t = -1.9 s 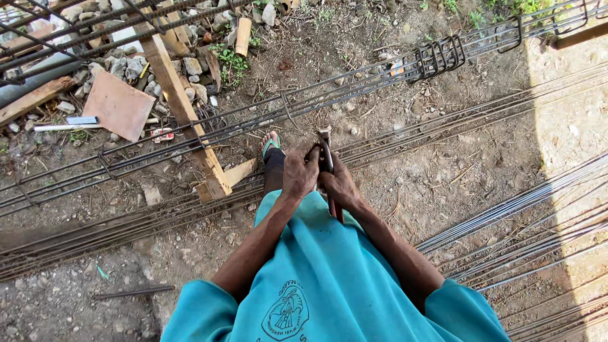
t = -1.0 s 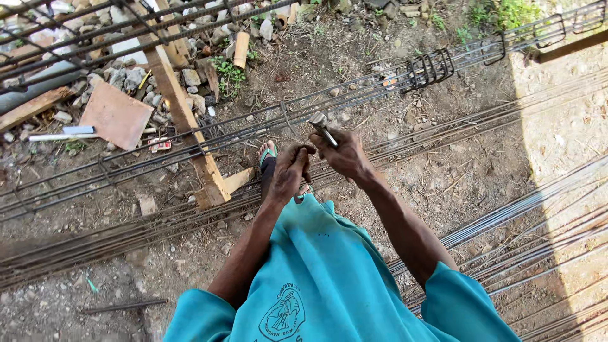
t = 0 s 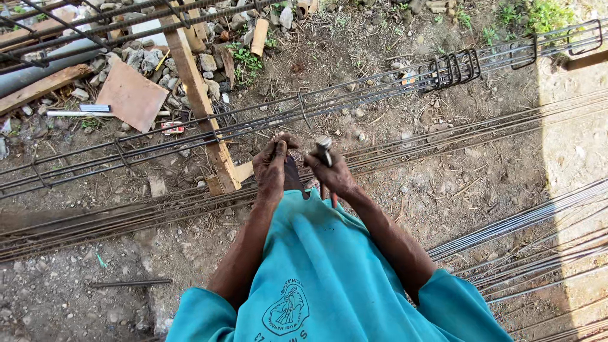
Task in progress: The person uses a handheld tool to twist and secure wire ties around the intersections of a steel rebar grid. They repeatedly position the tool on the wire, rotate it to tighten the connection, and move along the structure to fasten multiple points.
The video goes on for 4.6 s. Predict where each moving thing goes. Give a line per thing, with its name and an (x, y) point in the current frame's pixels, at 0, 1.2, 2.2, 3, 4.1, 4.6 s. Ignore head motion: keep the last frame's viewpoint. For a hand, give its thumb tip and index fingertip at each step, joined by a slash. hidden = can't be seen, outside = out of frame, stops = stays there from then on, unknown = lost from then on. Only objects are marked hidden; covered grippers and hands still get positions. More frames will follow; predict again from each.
red-handled steel pincers: (327, 163) (361, 167) (345, 135) (344, 144) (344, 141) (342, 140)
rectangular steel stirrup: (304, 110) (304, 110) (301, 108) (306, 124) stops
left hand: (281, 141)/(291, 136) (300, 124)/(300, 125) (305, 119)/(297, 119) (312, 137)/(304, 136) stops
right hand: (305, 158)/(306, 164) (347, 166)/(345, 166) (333, 123)/(334, 123) (330, 131)/(333, 132) (336, 121)/(340, 119) (336, 122)/(340, 122)

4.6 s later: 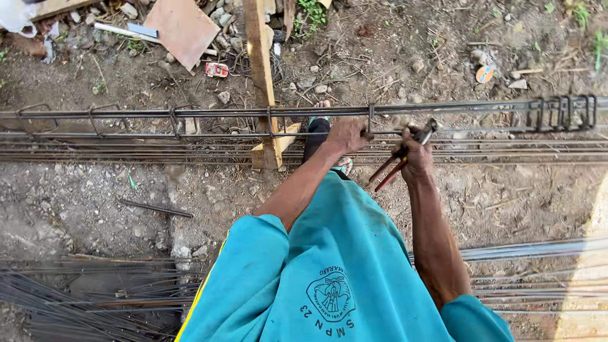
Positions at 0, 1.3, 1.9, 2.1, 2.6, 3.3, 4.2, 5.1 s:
red-handled steel pincers: (407, 150) (386, 148) (375, 146) (373, 146) (379, 148) (380, 147) (394, 156) (378, 175)
rectangular steel stirrup: (371, 119) (375, 119) (376, 119) (376, 119) (383, 115) (369, 120) stops
left hand: (373, 137)/(362, 135) (370, 123)/(368, 124) (370, 131)/(369, 133) (375, 139)/(378, 137) (392, 123)/(380, 124) (376, 130)/(367, 136) (372, 131)/(366, 134) (371, 128)/(364, 136)
right hand: (406, 130)/(410, 129) (379, 141)/(378, 139) (363, 136)/(364, 138) (364, 137)/(363, 140) (370, 138)/(369, 138) (370, 136)/(372, 141) (381, 144)/(380, 147) (367, 158)/(368, 165)

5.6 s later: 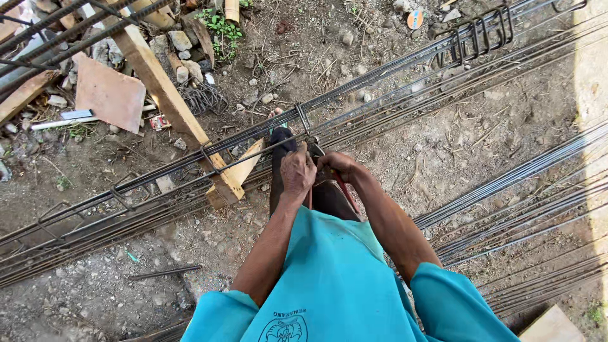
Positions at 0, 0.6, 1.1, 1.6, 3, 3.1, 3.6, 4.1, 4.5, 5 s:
red-handled steel pincers: (323, 165) (321, 162) (326, 168) (323, 171) (427, 165) (404, 156) (469, 45) (419, 59) (390, 75) (399, 80)
rectangular steel stirrup: hidden hidden hidden hidden hidden hidden (466, 36) (421, 61) (388, 74) (390, 80)
left hand: (305, 155)/(305, 146) (333, 154)/(324, 154) (328, 140)/(331, 148) (332, 149)/(334, 162) (388, 144)/(394, 140) (395, 128)/(400, 126) (353, 145)/(347, 139) (370, 129)/(346, 104) (381, 111)/(351, 90) (383, 106)/(354, 88)
right hand: (317, 170)/(315, 162) (321, 174)/(328, 156) (323, 194)/(324, 196) (322, 197)/(317, 196) (414, 156)/(409, 157) (394, 155)/(390, 158) (455, 51)/(458, 54) (416, 72)/(414, 71) (384, 81)/(385, 79) (385, 81)/(384, 80)

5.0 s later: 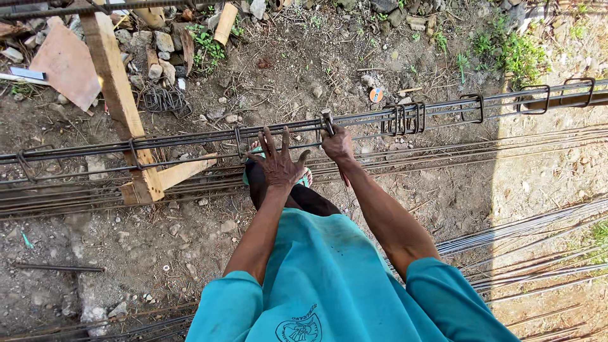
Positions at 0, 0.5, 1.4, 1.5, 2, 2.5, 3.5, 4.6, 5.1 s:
red-handled steel pincers: (332, 135) (360, 172) (354, 171) (351, 169) (341, 154) (340, 161) (345, 154) (337, 156) (336, 155)
left hand: (309, 151)/(289, 128) (326, 144)/(324, 144) (320, 142)/(320, 138) (321, 140)/(320, 136) (322, 137)/(321, 136) (314, 132)/(316, 132) (322, 138)/(324, 140) (331, 138)/(324, 135) (325, 145)/(321, 151)
right hand: (319, 131)/(320, 130) (355, 171)/(355, 173) (348, 168)/(341, 160) (343, 166)/(337, 157) (334, 152)/(335, 149) (325, 146)/(326, 150) (332, 141)/(331, 146) (325, 148)/(328, 149) (325, 149)/(329, 154)

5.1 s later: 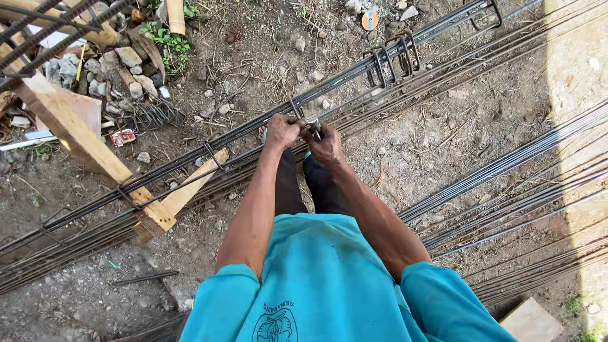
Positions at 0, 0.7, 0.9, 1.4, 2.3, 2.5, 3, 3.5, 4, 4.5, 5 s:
red-handled steel pincers: (316, 133) (329, 145) (314, 160) (308, 152) (320, 159) (324, 160) (326, 168) (326, 150) (325, 166) (352, 163) (403, 164)
left hand: (302, 125)/(300, 133) (301, 122)/(296, 132) (303, 122)/(296, 133) (303, 123)/(293, 134) (301, 147)/(298, 137) (307, 145)/(303, 140) (324, 124)/(329, 138) (328, 125)/(317, 144) (330, 130)/(331, 147) (338, 144)/(339, 140) (334, 170)/(344, 166)
right hand: (301, 131)/(309, 134) (311, 138)/(312, 140) (299, 144)/(302, 147) (302, 148)/(305, 151) (323, 168)/(313, 158) (320, 162)/(319, 159) (327, 186)/(324, 183) (336, 190)/(344, 160) (327, 193)/(327, 194) (351, 182)/(355, 192) (381, 166)/(380, 168)

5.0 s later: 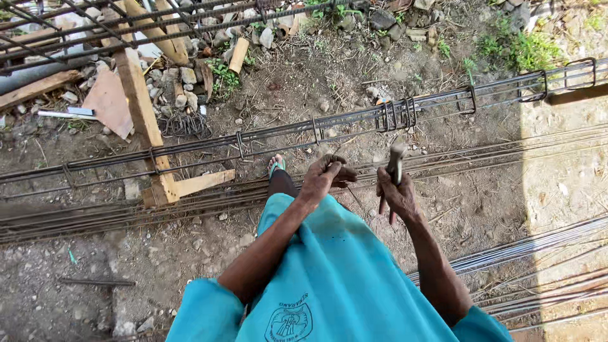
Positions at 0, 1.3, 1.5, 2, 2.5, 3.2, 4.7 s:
red-handled steel pincers: (394, 176) (352, 150) (350, 134) (329, 115) (322, 103) (325, 108) (334, 111)
left hand: (342, 164)/(350, 164) (307, 125)/(307, 127) (309, 119)/(312, 121) (308, 119)/(309, 124) (316, 106)/(309, 116) (312, 112)/(310, 121) (313, 108)/(314, 109)
right hand: (377, 173)/(376, 178) (343, 149)/(347, 150) (340, 136)/(345, 137) (328, 123)/(331, 128) (317, 113)/(316, 115) (322, 113)/(324, 115) (326, 116)/(327, 116)

